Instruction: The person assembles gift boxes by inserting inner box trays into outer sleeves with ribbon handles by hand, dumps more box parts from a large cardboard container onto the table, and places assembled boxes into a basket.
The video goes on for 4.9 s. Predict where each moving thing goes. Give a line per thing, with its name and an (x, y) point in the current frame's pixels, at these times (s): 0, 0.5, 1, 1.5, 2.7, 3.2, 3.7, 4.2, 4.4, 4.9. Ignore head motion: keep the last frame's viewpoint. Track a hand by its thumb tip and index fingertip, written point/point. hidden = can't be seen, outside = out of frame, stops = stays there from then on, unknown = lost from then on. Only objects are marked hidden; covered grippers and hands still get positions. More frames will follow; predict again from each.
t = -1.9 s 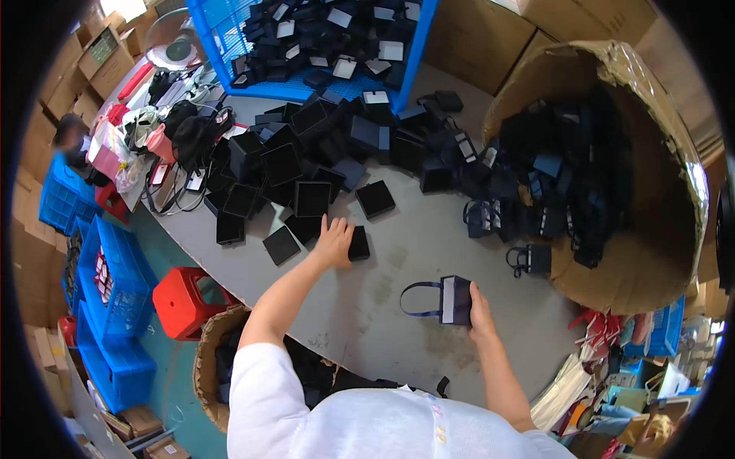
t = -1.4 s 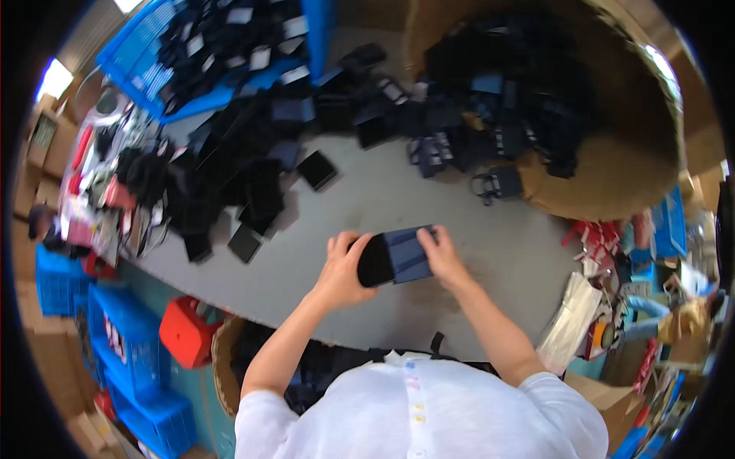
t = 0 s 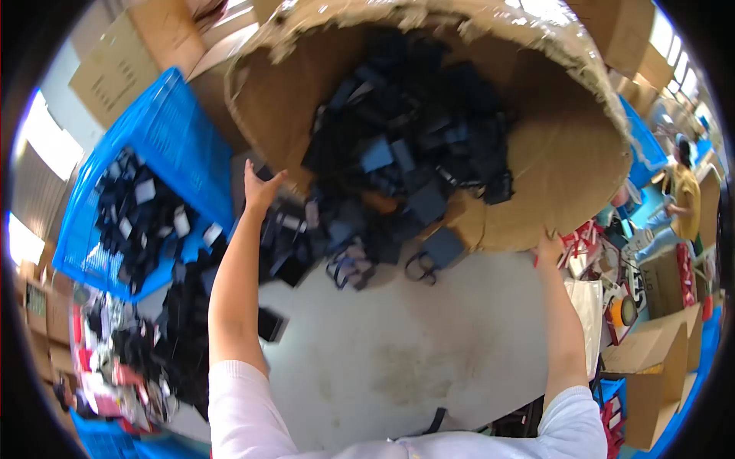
large round cardboard container: (431, 126) (436, 118) (431, 169) (438, 171) stops
navy sleeve with ribbon handles: hidden hidden hidden (403, 355) (308, 420) (325, 382) (342, 390) (347, 413) (337, 421) (345, 426)
black inner box tray: (216, 379) (216, 379) (216, 379) (216, 379) (216, 379) (246, 377) (290, 421) (315, 437) (343, 448) (319, 449)
left hand: (284, 174)/(255, 160) (308, 193)/(304, 197) (280, 252)/(272, 240) (344, 402)/(343, 395) (324, 435)/(274, 410) (261, 385)/(245, 359) (292, 425)/(262, 423) (321, 455)/(294, 427) outside/(321, 434) outside/(300, 438)
right hand: (546, 225)/(551, 228) (539, 236)/(540, 229) (490, 321)/(504, 307) (409, 344)/(426, 326) (297, 381)/(296, 389) (314, 355)/(313, 369) (331, 367)/(334, 371) (328, 389)/(338, 389) (320, 395)/(329, 396) (323, 407)/(335, 410)

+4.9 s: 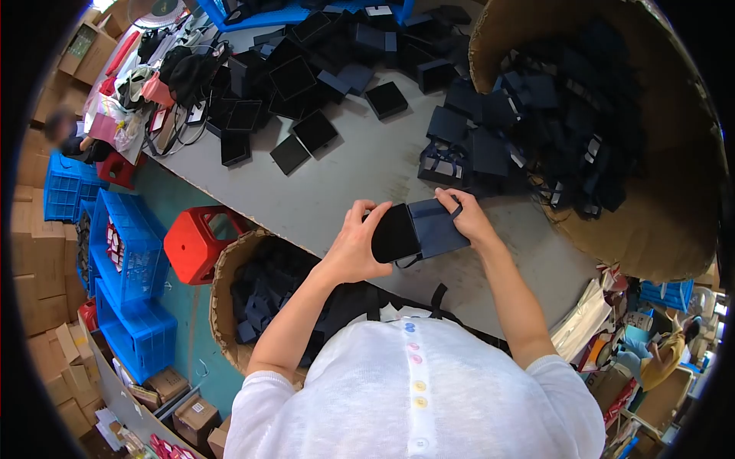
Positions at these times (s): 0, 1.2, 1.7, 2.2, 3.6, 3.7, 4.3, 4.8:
navy sleeve with ribbon handles: hidden (385, 234) (422, 196) (444, 202) hidden hidden hidden hidden
black inner box tray: (315, 132) (315, 132) (315, 132) (346, 161) hidden hidden hidden hidden
navy sleeve with ribbon handles: (442, 166) (442, 166) (442, 166) (442, 166) (426, 185) (406, 212) (399, 216) (417, 200)
left hand: (388, 263)/(392, 204) (399, 254)/(371, 206) (363, 170)/(325, 142) (358, 176)/(335, 143) (381, 270)/(353, 228) (405, 256)/(367, 209) (416, 246)/(361, 190) (395, 225)/(386, 222)
right hand: (439, 189)/(437, 203) (382, 198)/(377, 186) (426, 165)/(412, 173) (457, 167)/(457, 175) (423, 193)/(421, 152) (400, 215)/(398, 169) (401, 181)/(410, 174) (418, 170)/(415, 172)

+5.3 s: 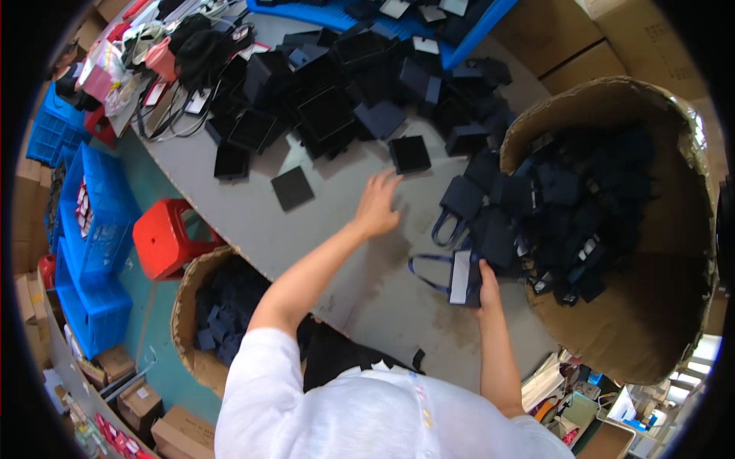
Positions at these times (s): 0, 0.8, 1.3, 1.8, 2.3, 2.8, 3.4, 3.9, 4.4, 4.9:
navy sleeve with ribbon handles: (466, 279) (465, 273) (374, 322) hidden hidden hidden hidden hidden hidden hidden
black inner box tray: (409, 154) (437, 263) hidden hidden hidden hidden hidden hidden hidden hidden
navy sleeve with ribbon handles: hidden hidden (501, 273) (459, 281) (439, 300) (473, 270) (452, 290) hidden hidden hidden
black inner box tray: (323, 116) (323, 116) (323, 116) (323, 116) (323, 116) (336, 124) (418, 292) hidden hidden hidden
navy sleeve with ribbon handles: hidden hidden (494, 233) (494, 233) (494, 233) (494, 233) (494, 233) (498, 231) (434, 312) (425, 303)
left hand: (397, 209)/(401, 181) (425, 287)/(448, 240) (374, 314)/(378, 299) (415, 323)/(422, 275) (441, 319)/(434, 264) (339, 151)/(328, 103) (408, 316)/(426, 259) (320, 332)/(313, 312) (418, 313)/(437, 301) (433, 326)/(421, 270)
right hand: (483, 259)/(472, 258) (478, 256)/(471, 255) (432, 308)/(432, 273) (461, 283)/(452, 251) (479, 250)/(461, 246) (494, 252)/(481, 248) (467, 267)/(463, 264) (459, 260)/(478, 228) (448, 333)/(448, 306) (449, 293)/(453, 277)

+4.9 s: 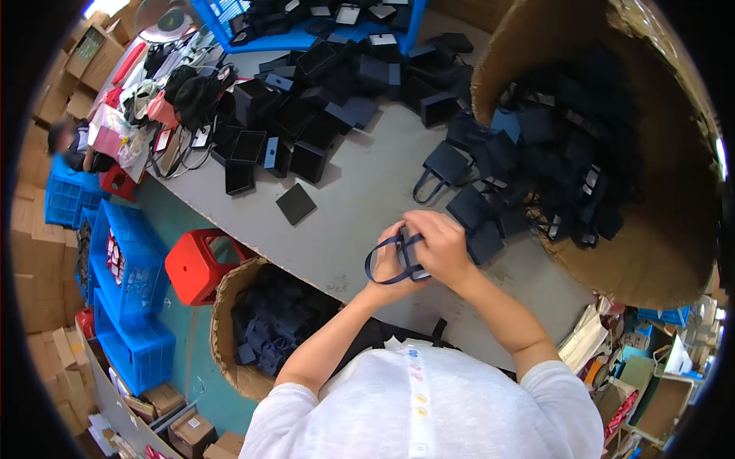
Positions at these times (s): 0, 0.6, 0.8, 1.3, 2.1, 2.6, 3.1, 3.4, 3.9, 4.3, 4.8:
navy sleeve with ribbon handles: (415, 252) (448, 225) (453, 224) (445, 234) (402, 254) (433, 239) (455, 241) (436, 245) (378, 282) hidden hidden
black inner box tray: (307, 162) (308, 157) (350, 171) (374, 226) (364, 233) (364, 233) (364, 216) (398, 250) hidden hidden hidden
navy sleeve with ribbon handles: (469, 207) (469, 207) (469, 207) (469, 207) (469, 207) (469, 207) (469, 207) (469, 207) (469, 207) (457, 211) (403, 262)
left hand: (431, 276)/(403, 222) (326, 174)/(296, 146) (355, 191)/(338, 151) (399, 255)/(389, 206) (445, 275)/(441, 260) (420, 287)/(424, 266) (373, 241)/(355, 194) (394, 279)/(399, 222) (378, 277)/(372, 257) (385, 289)/(384, 278) (416, 295)/(395, 245)
right hand: (423, 229)/(421, 211) (466, 197)/(453, 198) (471, 197)/(459, 198) (447, 218)/(458, 203) (404, 254)/(428, 224) (456, 225)/(449, 220) (472, 216)/(463, 215) (450, 216)/(443, 219) (392, 283)/(390, 248) (461, 231)/(451, 188) (427, 274)/(417, 222)

